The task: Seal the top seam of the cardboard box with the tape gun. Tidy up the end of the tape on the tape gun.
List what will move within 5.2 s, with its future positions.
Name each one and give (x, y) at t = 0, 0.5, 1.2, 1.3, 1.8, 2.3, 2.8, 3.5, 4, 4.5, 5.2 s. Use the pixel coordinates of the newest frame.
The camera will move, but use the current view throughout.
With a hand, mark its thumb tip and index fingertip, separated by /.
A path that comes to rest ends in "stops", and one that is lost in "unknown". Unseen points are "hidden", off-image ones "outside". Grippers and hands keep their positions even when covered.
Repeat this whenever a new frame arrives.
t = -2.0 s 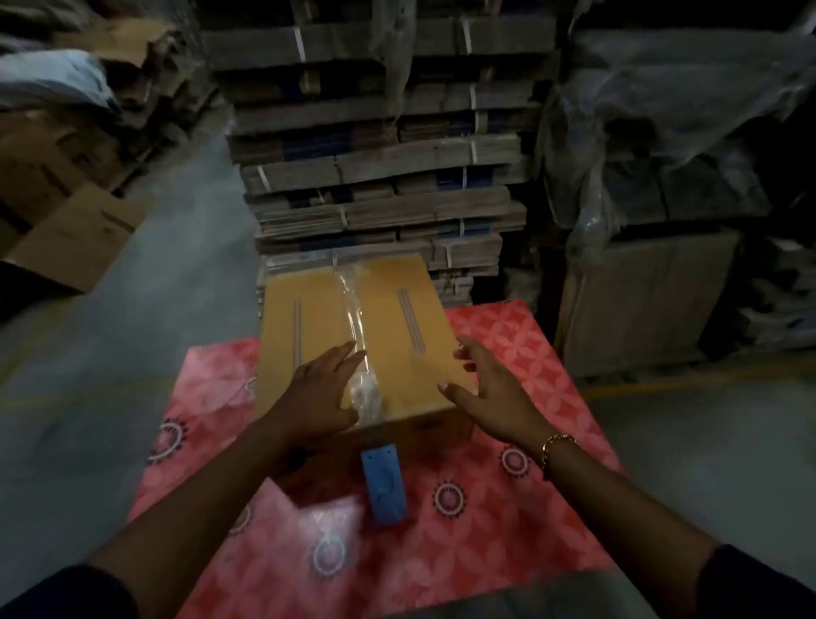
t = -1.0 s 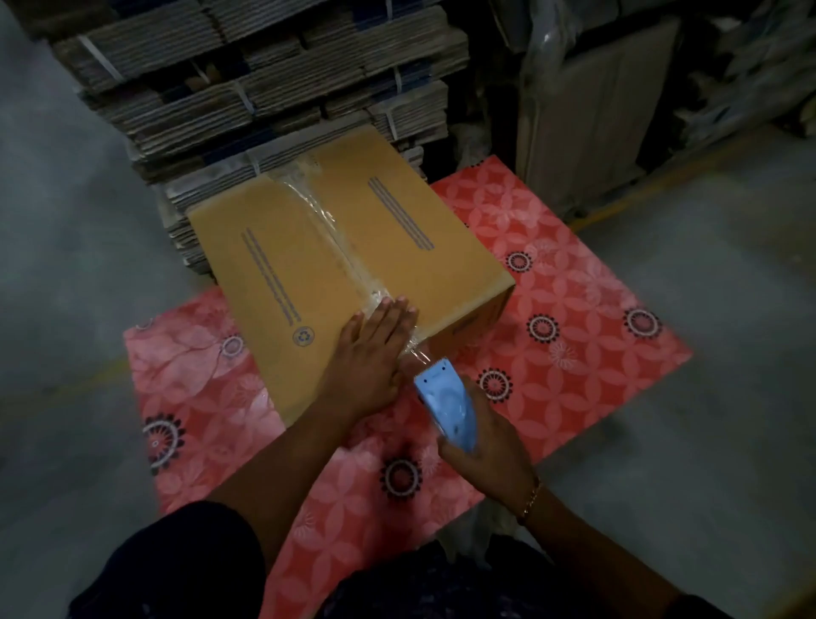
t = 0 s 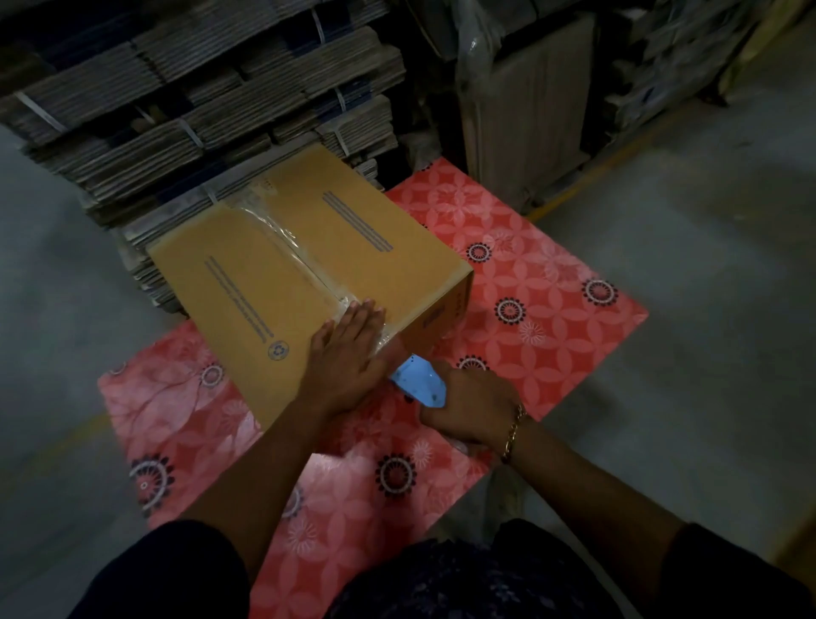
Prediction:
blue tape gun with clear tape roll: (422, 384) (449, 433) (488, 420) (495, 417) (523, 408) (502, 406) (497, 397) (589, 378) (509, 284) (494, 270) (456, 257)
left hand: (386, 350)/(379, 306) (390, 343)/(377, 313) (404, 337)/(377, 318) (404, 340)/(376, 319) (406, 362)/(378, 313) (383, 378)/(372, 310) (394, 368)/(371, 318) (569, 347)/(543, 351) (466, 275)/(507, 267) (451, 274)/(499, 263) (413, 259)/(460, 254)
right hand: (419, 406)/(429, 365) (441, 457)/(457, 433) (477, 431)/(469, 393) (480, 429)/(474, 389) (507, 418)/(490, 369) (483, 416)/(475, 364) (480, 408)/(472, 370) (524, 335)/(518, 360) (583, 341)/(568, 299) (538, 315)/(531, 304) (535, 315)/(524, 314)

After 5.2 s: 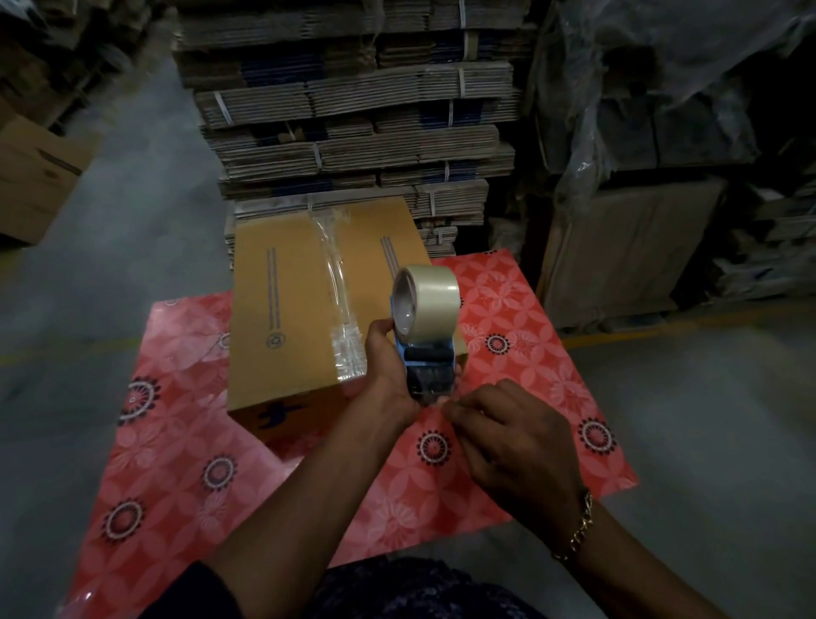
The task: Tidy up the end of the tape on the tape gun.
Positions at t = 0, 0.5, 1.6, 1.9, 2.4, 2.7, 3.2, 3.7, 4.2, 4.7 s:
blue tape gun with clear tape roll: (426, 332) (429, 333) (431, 308) (430, 307) (425, 299) (424, 295) (423, 293) (423, 293) (432, 293) (433, 291)
left hand: (398, 318)/(441, 333) (406, 322)/(447, 338) (432, 357)/(446, 319) (431, 354)/(444, 319) (430, 352)/(443, 305) (427, 345)/(441, 308) (425, 334)/(444, 304) (425, 337)/(440, 305) (426, 340)/(456, 295) (430, 356)/(453, 303)
right hand: (458, 410)/(449, 405) (455, 414)/(445, 408) (474, 388)/(453, 351) (453, 399)/(465, 354) (441, 407)/(465, 369) (446, 389)/(461, 328) (450, 366)/(453, 326) (449, 357)/(443, 356) (447, 358)/(447, 367) (448, 354)/(449, 365)

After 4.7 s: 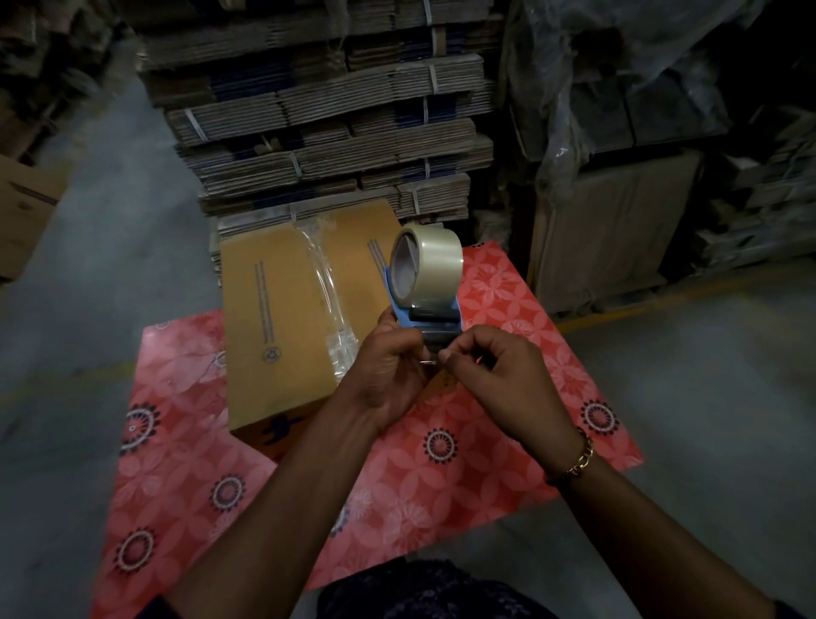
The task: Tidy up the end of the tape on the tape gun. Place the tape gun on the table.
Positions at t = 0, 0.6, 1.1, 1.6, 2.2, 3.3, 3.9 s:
blue tape gun with clear tape roll: (425, 291) (418, 295) (420, 299) (435, 297) (454, 308) (515, 362) (502, 327)
left hand: (428, 356)/(445, 302) (422, 358)/(430, 309) (412, 317)/(454, 310) (423, 313)/(456, 304) (441, 321)/(481, 322) (470, 309)/(472, 317) (453, 332)/(440, 309)
right hand: (445, 353)/(447, 364) (438, 363)/(425, 374) (435, 360)/(428, 372) (447, 371)/(445, 380) (494, 376)/(456, 392) (541, 366)/(532, 367) (509, 338)/(508, 343)

